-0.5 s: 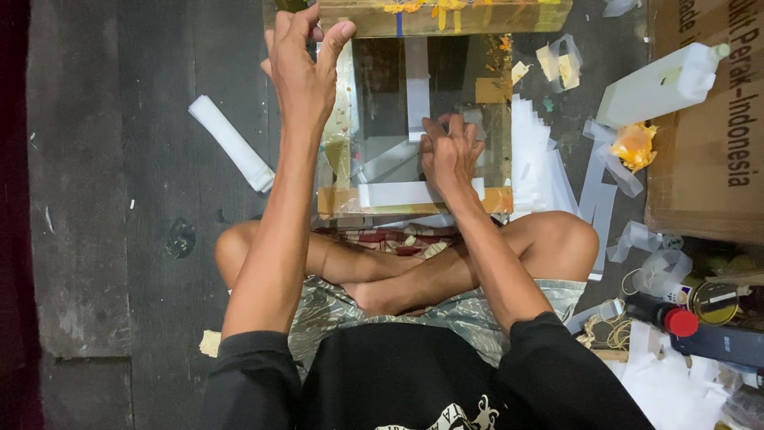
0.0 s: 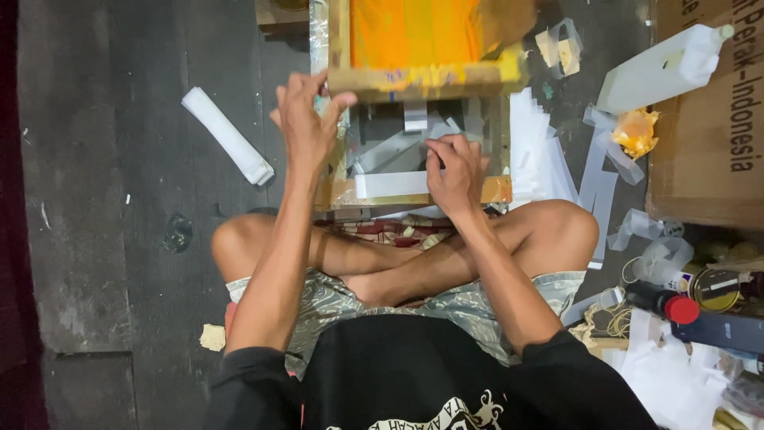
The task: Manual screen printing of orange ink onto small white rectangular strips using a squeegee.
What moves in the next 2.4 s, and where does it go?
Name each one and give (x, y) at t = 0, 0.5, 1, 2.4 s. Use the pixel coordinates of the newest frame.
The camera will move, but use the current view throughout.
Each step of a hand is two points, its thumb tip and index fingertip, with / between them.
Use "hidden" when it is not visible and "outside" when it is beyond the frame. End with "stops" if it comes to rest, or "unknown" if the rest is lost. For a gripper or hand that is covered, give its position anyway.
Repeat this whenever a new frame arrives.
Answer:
wooden screen printing frame with orange ink: (424, 42) (410, 59) (404, 23) (405, 24)
brown wooden squeegee: (506, 21) (506, 21) (452, 25) outside
left hand: (358, 96)/(333, 67) (359, 141)/(336, 116) (353, 51)/(331, 46) (350, 59)/(330, 43)
right hand: (432, 153)/(426, 143) (436, 156)/(430, 147) (447, 47)/(460, 32) (415, 3)/outside

